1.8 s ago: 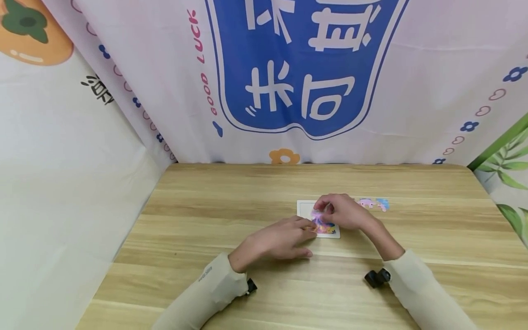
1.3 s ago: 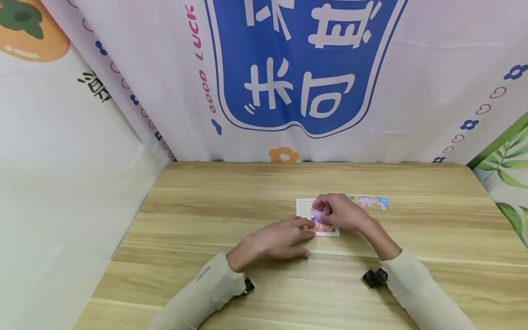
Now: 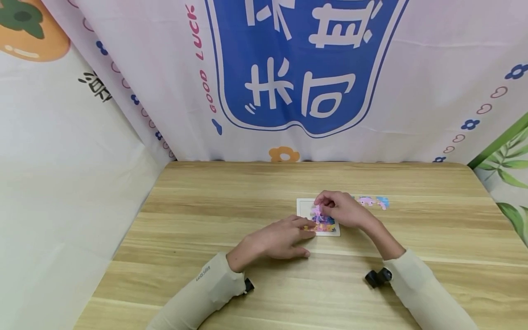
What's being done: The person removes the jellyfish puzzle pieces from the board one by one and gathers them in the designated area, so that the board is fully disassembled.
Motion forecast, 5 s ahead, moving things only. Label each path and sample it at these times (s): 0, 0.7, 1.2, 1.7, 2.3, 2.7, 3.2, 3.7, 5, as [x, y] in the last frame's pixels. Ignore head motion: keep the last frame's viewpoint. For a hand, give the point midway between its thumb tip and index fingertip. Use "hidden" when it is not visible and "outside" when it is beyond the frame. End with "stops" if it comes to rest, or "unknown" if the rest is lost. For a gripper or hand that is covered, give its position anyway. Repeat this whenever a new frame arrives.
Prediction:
pink and purple jellyfish puzzle piece: [318, 213] [337, 213] [351, 213] [362, 212] [370, 213] [370, 215] [369, 216] [369, 216] hidden
right hand: [312, 207] [330, 206] [343, 206] [354, 205] [361, 207] [362, 209] [362, 210] [361, 210] [334, 209]

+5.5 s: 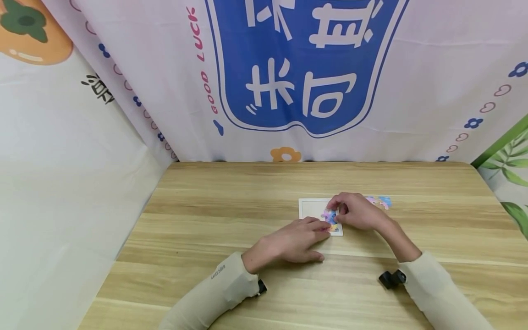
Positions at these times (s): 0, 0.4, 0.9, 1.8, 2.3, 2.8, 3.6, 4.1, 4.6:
pink and blue puzzle piece: [329, 216] [329, 216] [330, 216] [332, 215] [344, 214] [360, 215] [380, 213] [387, 214] [387, 215]
right hand: [325, 214] [324, 214] [323, 213] [325, 210] [337, 209] [350, 209] [372, 208] [379, 209] [379, 210]

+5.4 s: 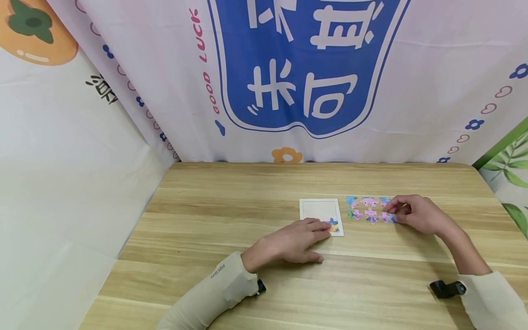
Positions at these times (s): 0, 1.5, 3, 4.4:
yellow corner puzzle piece: hidden [311, 226] [309, 225] [327, 225]
right hand: [382, 214] [321, 218] [304, 222] [322, 219]

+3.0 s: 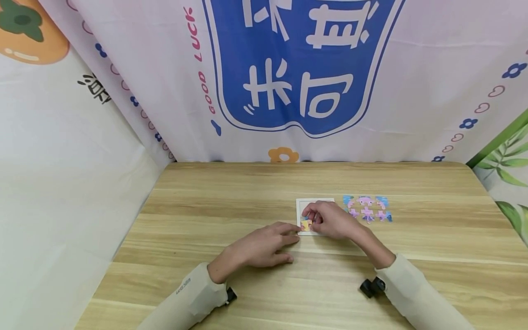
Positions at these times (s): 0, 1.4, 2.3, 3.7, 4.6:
yellow corner puzzle piece: [306, 225] [324, 224] [354, 226] [353, 229] hidden
right hand: [301, 222] [319, 218] [347, 219] [346, 226] [332, 222]

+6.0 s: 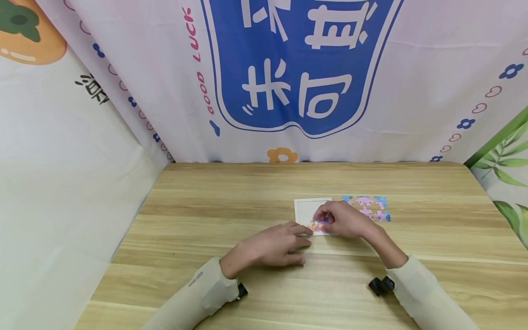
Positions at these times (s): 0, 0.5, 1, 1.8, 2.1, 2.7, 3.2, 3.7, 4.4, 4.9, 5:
orange and pink puzzle piece: [317, 226] [316, 226] [316, 227] [325, 225] [331, 227] [349, 226] [360, 226] [369, 229] stops
right hand: [312, 225] [312, 225] [311, 223] [319, 220] [326, 220] [341, 221] [353, 221] [361, 223] [361, 228] stops

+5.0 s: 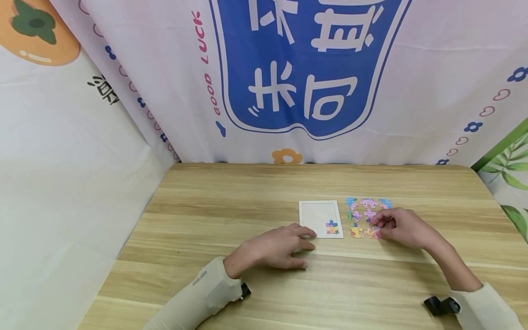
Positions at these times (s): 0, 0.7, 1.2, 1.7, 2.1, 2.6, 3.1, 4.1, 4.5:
blue and orange corner puzzle piece: [332, 227] [332, 227] [332, 227] [332, 227] [332, 227] [331, 229] [333, 227] [336, 227] [348, 228]
right hand: [366, 231] [361, 229] [349, 227] [337, 224] [330, 225] [326, 228] [326, 226] [330, 222] [340, 223]

